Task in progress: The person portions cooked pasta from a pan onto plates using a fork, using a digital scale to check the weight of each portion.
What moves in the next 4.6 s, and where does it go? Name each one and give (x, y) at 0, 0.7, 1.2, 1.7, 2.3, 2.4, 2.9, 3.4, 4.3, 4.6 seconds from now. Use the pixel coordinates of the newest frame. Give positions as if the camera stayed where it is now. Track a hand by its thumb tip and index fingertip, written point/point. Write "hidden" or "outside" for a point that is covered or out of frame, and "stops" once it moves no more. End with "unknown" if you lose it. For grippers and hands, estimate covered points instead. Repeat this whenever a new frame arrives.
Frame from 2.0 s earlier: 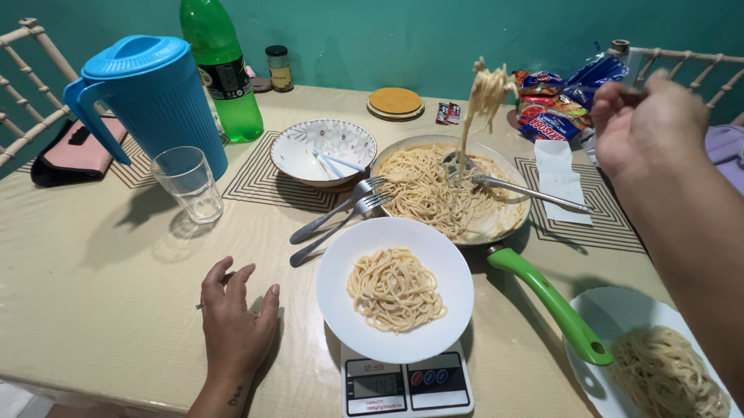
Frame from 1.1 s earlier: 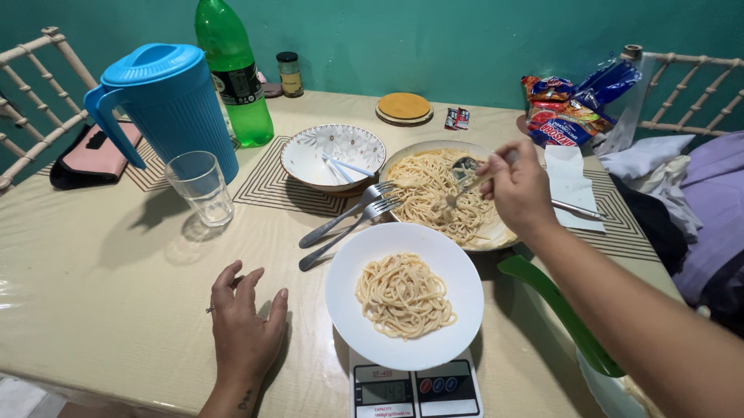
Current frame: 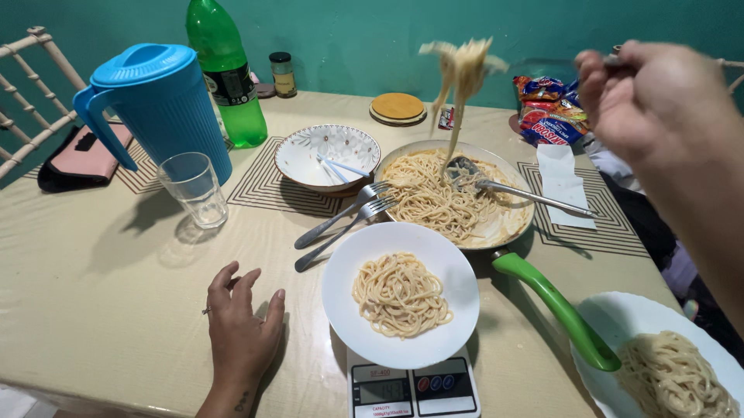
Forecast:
metal fork with gold-patterned handle: (546, 62) (448, 254) (475, 206) (502, 156) (478, 193) (482, 199) (501, 168) (490, 175) (507, 123) (541, 60)
right hand: (622, 62)/(607, 70) (481, 270)/(483, 253) (541, 188)/(564, 164) (555, 127)/(549, 129) (509, 164)/(514, 164) (517, 179)/(516, 182) (540, 175)/(531, 174) (519, 145)/(527, 145) (553, 131)/(543, 130) (605, 68)/(596, 69)

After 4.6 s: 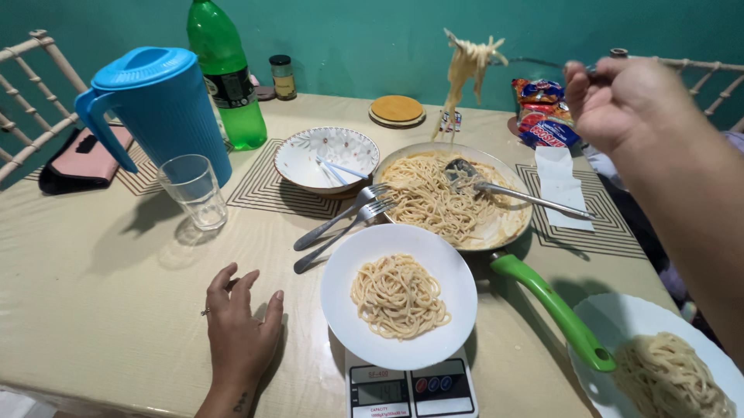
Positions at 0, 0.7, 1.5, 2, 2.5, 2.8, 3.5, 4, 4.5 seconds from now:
metal fork with gold-patterned handle: (541, 63) (466, 244) (501, 193) (509, 184) (481, 206) (451, 263) (510, 160) (493, 198) (488, 179)
right hand: (603, 71)/(594, 72) (500, 235)/(504, 215) (547, 178)/(553, 143) (573, 161)/(579, 132) (540, 169)/(542, 167) (499, 234)/(497, 237) (565, 113)/(574, 105) (525, 169)/(529, 171) (538, 171)/(533, 171)

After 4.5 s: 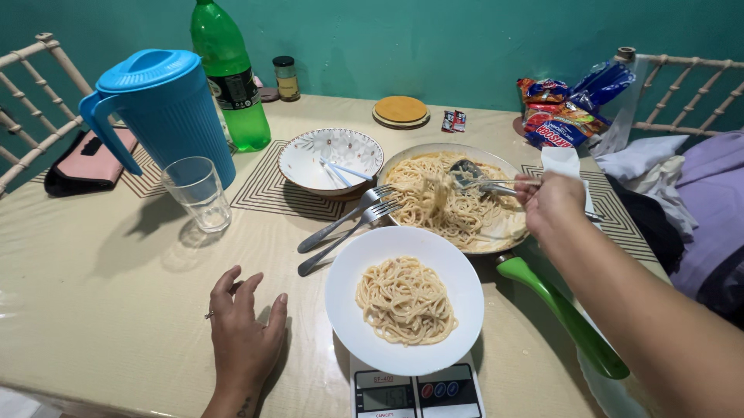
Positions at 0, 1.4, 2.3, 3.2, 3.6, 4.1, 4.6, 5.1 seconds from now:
metal fork with gold-patterned handle: (494, 182) (552, 64) (496, 235) (516, 196) (516, 179) (507, 192) (481, 204) (507, 189)
right hand: (545, 175)/(540, 175) (621, 69)/(598, 71) (547, 240)/(556, 196) (574, 175)/(571, 175) (556, 158)/(565, 159) (535, 171)/(543, 172) (531, 203)/(522, 202) (569, 196)/(558, 190)

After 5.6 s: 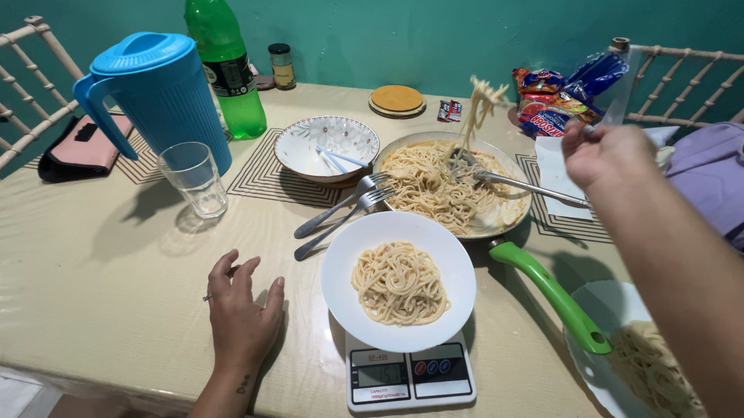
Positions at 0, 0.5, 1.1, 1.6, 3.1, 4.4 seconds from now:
metal fork with gold-patterned handle: (544, 117) (536, 94) (471, 234) (477, 240) (475, 208) (489, 213)
plain silver fork: (341, 223) (341, 223) (341, 223) (341, 223) (370, 251) (339, 244)
left hand: (280, 284)/(256, 264) (279, 285)/(255, 264) (283, 285)/(259, 263) (297, 255)/(289, 246) (325, 251)/(343, 248) (314, 275)/(313, 258)
right hand: (600, 134)/(590, 127) (617, 94)/(602, 97) (522, 241)/(522, 223) (546, 218)/(550, 210) (499, 165)/(503, 161) (511, 233)/(512, 222)

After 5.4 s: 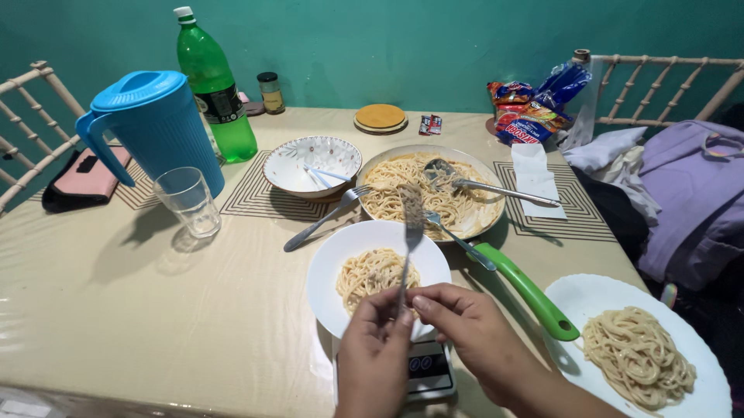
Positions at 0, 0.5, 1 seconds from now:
plain silver fork: (406, 269) (444, 289) (706, 235)
left hand: (407, 312)/(400, 290) (392, 330)/(377, 305) (316, 294)/(324, 305)
right hand: (422, 304)/(404, 303) (449, 299)/(443, 301) (703, 257)/(694, 252)

